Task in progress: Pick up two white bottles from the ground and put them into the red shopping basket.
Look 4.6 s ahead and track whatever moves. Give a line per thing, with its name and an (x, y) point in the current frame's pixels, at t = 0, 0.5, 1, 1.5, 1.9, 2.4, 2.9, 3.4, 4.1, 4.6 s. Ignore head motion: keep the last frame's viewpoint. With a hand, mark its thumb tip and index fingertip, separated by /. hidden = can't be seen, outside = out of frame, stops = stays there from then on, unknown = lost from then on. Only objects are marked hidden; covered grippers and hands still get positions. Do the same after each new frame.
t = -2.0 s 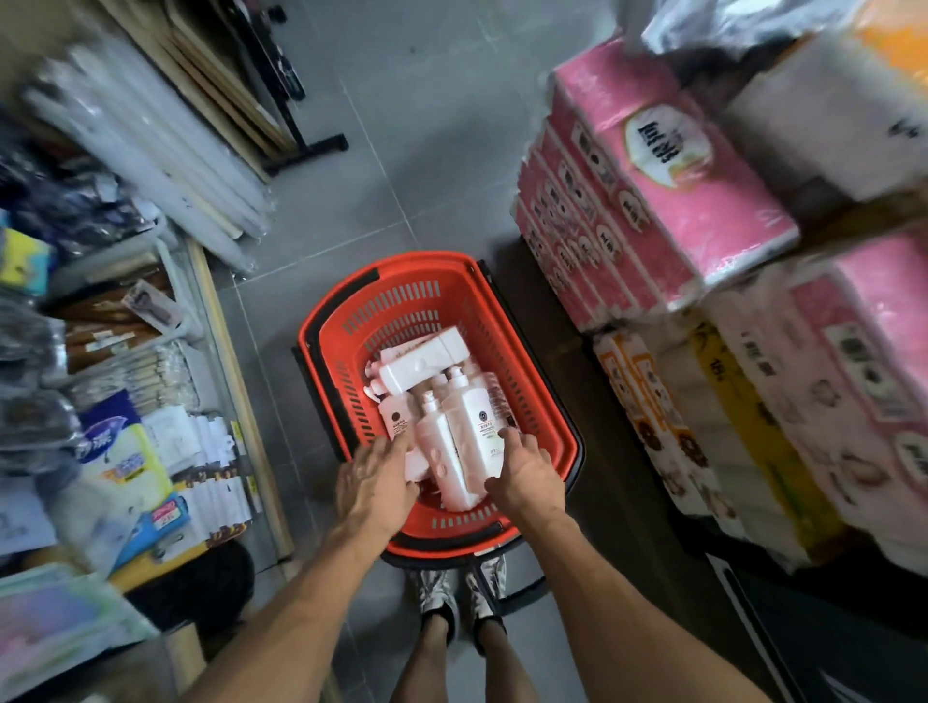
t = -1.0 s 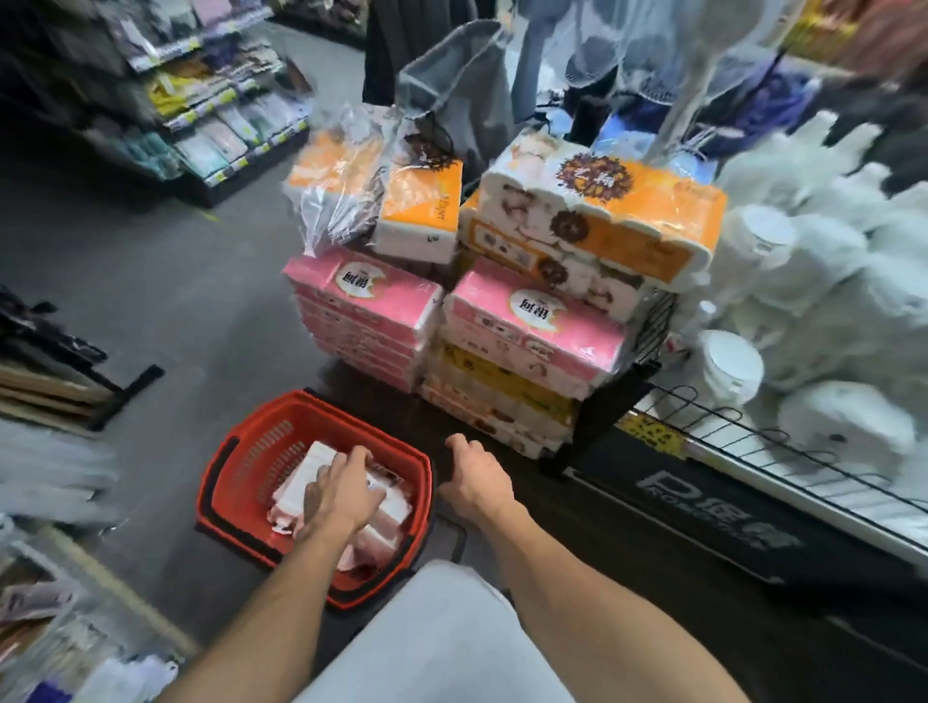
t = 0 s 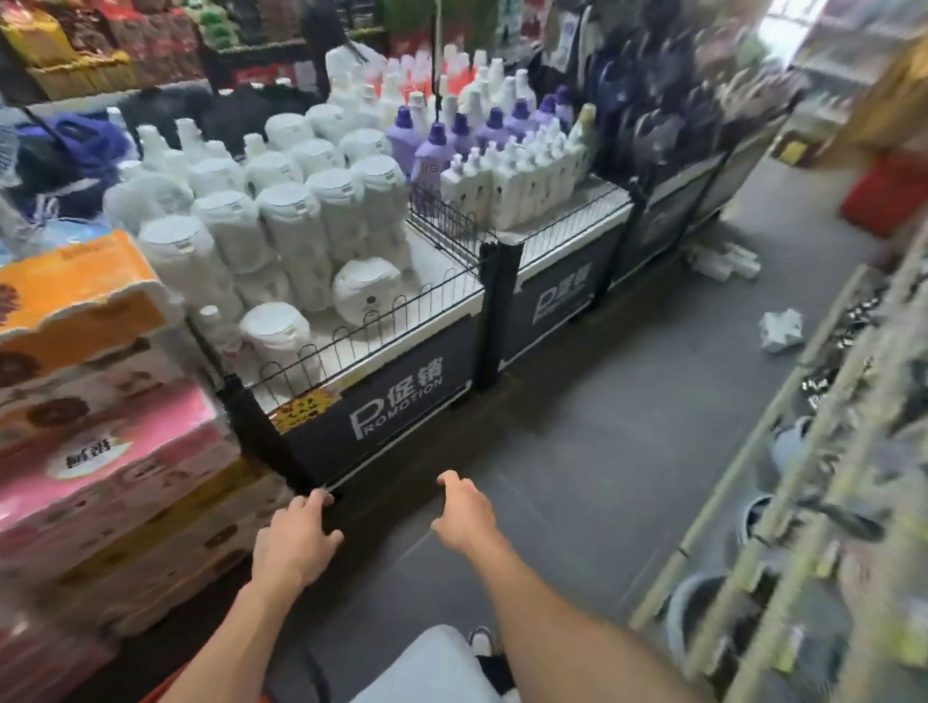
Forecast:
left hand: (343, 524)/(330, 491) (495, 441)/(492, 413) (541, 358)/(544, 339) (597, 317)/(608, 302) (638, 297)/(646, 282) (680, 285)/(687, 274) (715, 259)/(722, 249) (740, 241)/(749, 233) (773, 226)/(777, 219) (787, 199)/(795, 192)
right hand: (438, 521)/(440, 480) (587, 486)/(592, 460) (643, 424)/(660, 411) (687, 399)/(701, 394) (721, 373)/(732, 368) (763, 357)/(772, 354) (794, 327)/(804, 323) (815, 304)/(824, 301) (848, 276)/(852, 273) (854, 244)/(860, 240)

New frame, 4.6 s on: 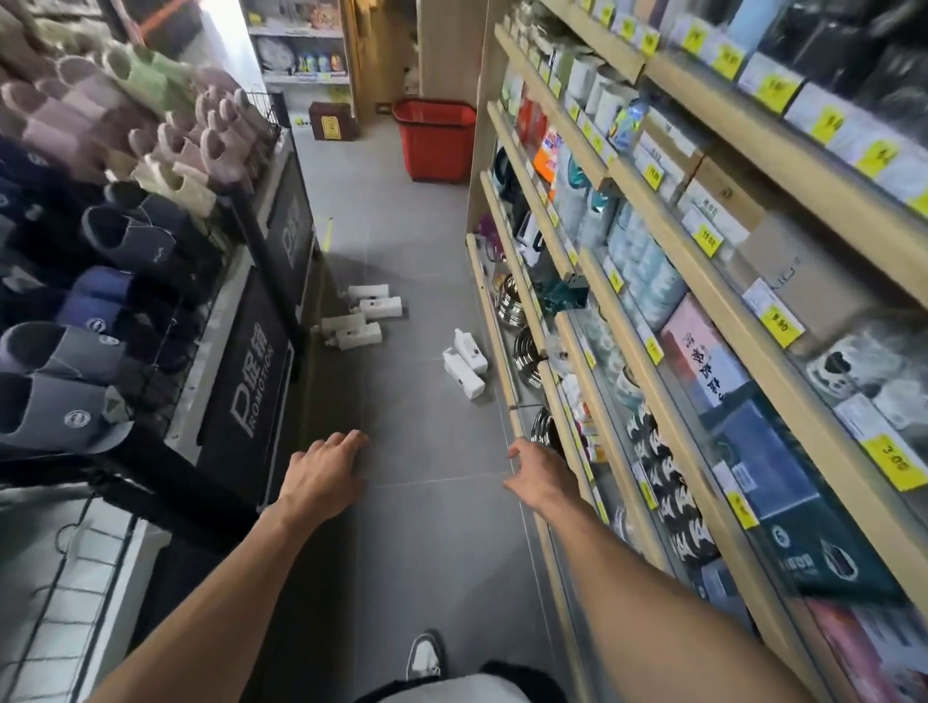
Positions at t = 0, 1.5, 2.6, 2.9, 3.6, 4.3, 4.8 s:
white pump bottle: (463, 374) (463, 374) (463, 374) (463, 374) (463, 374) (463, 374) (444, 364)
left hand: (368, 476)/(367, 437) (387, 289)/(384, 274) (415, 220)/(419, 208) (426, 232)/(432, 222) (443, 337)/(453, 332) (457, 368)/(470, 362) (430, 363)/(442, 357)
right hand: (510, 478)/(509, 452) (477, 294)/(479, 280) (479, 235)/(483, 229) (476, 241)/(480, 236) (466, 330)/(471, 325) (459, 356)/(476, 344) (463, 348)/(476, 336)

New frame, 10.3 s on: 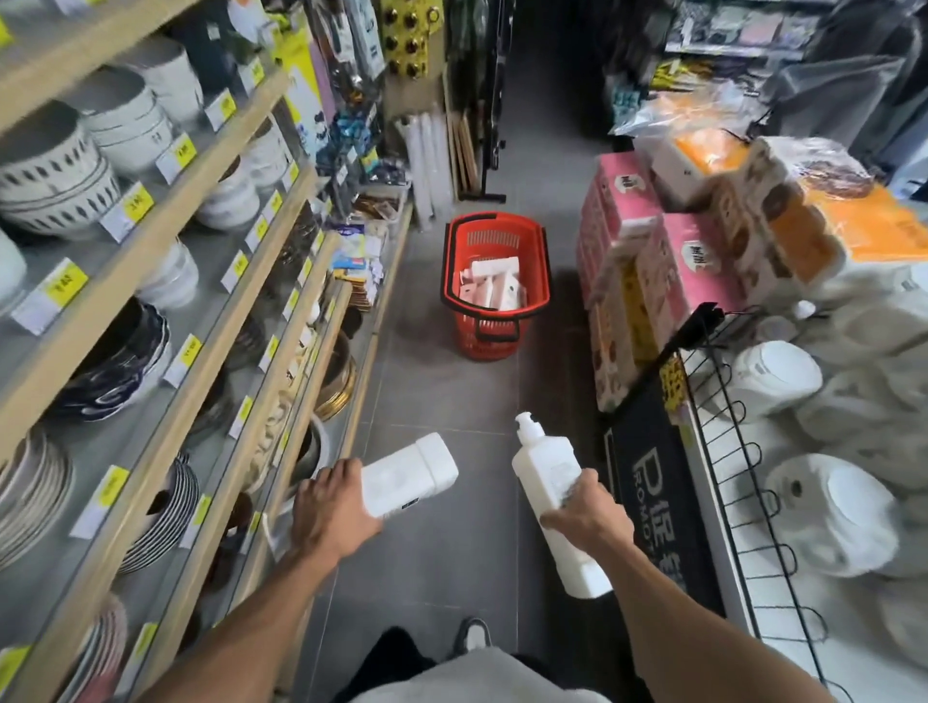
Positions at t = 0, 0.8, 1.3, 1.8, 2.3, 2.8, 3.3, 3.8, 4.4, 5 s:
white pump bottle: (384, 484) (391, 348) (410, 295) (419, 274) (423, 242) (430, 222) (450, 203) (455, 193) (468, 202) (482, 231)
white pump bottle with text label: (561, 509) (514, 388) (515, 345) (520, 312) (517, 279) (517, 260) (523, 254) (518, 244) (507, 248) (508, 282)
left hand: (381, 529)/(358, 477) (380, 361)/(370, 328) (405, 301)/(396, 273) (419, 278)/(406, 254) (418, 242)/(411, 223) (426, 221)/(418, 204) (447, 202)/(439, 186) (452, 187)/(441, 179) (468, 194)/(455, 194) (487, 226)/(473, 224)
right hand: (542, 519)/(578, 491) (487, 374)/(521, 359) (495, 323)/(525, 311) (505, 285)/(532, 277) (497, 248)/(526, 242) (495, 228)/(523, 224) (507, 218)/(534, 218) (500, 203)/(530, 211) (494, 213)/(516, 216) (498, 248)/(517, 253)

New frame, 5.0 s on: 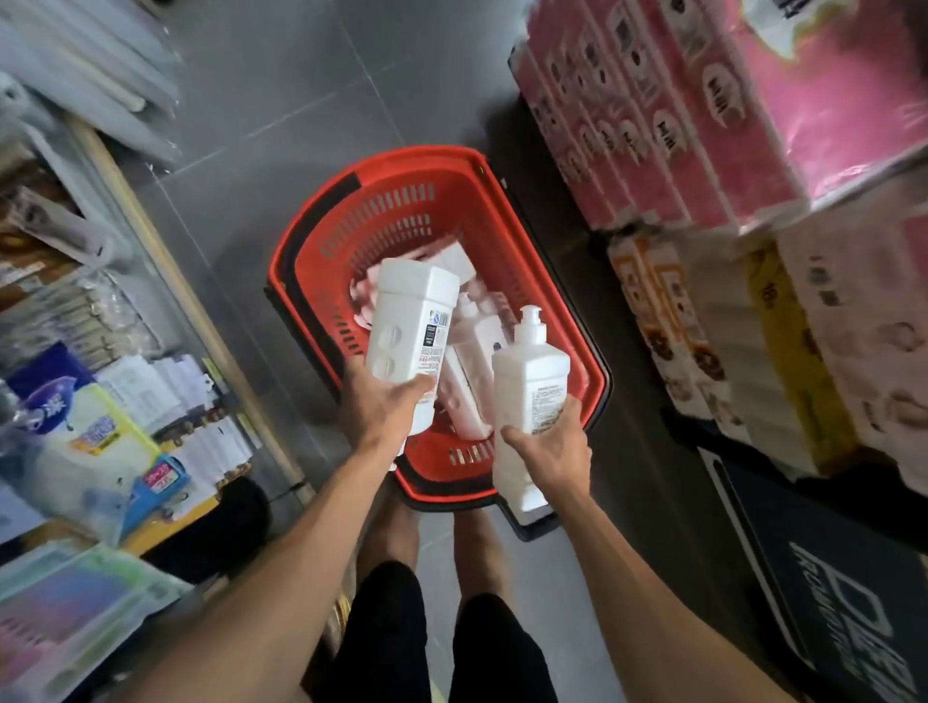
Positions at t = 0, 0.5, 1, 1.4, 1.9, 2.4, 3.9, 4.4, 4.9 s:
white pump bottle: (406, 345) (407, 246) (402, 227) (398, 246) (389, 247) (389, 247) (389, 247) hidden hidden
white pump bottle with text label: (528, 417) (496, 364) (468, 374) (459, 378) (444, 374) (418, 382) (418, 382) (418, 382) hidden
left hand: (435, 377)/(382, 366) (419, 285)/(378, 253) (401, 265)/(376, 224) (374, 250)/(378, 233) (384, 302)/(381, 281) (372, 316)/(366, 293) (672, 428)/(692, 354) outside outside
right hand: (501, 430)/(548, 405) (478, 369)/(517, 351) (450, 372)/(486, 365) (440, 371)/(477, 367) (423, 370)/(461, 365) (449, 399)/(470, 382) (788, 553)/(824, 504) outside outside

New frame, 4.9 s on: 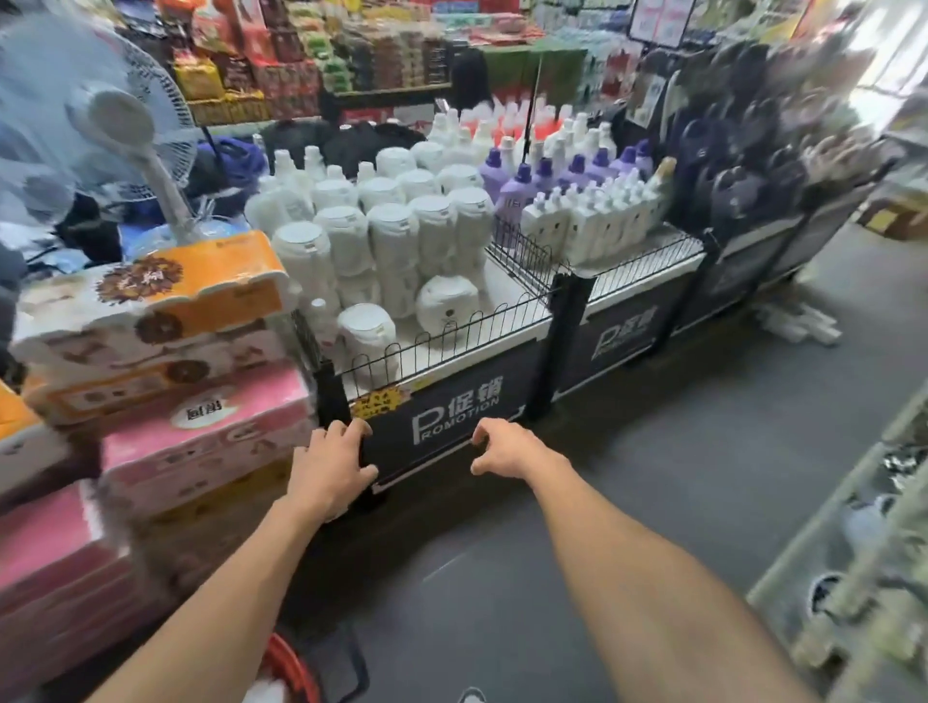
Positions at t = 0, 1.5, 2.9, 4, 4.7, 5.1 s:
left hand: (374, 463)/(369, 428) (660, 378)/(676, 357) (756, 282)/(771, 270) (807, 253)/(814, 241) (817, 229)/(825, 219) (851, 227)/(860, 217)
right hand: (473, 470)/(475, 444) (752, 428)/(768, 439) (836, 321)/(856, 330) (896, 289)/(910, 291) (899, 268)/(914, 267) (921, 264)/outside

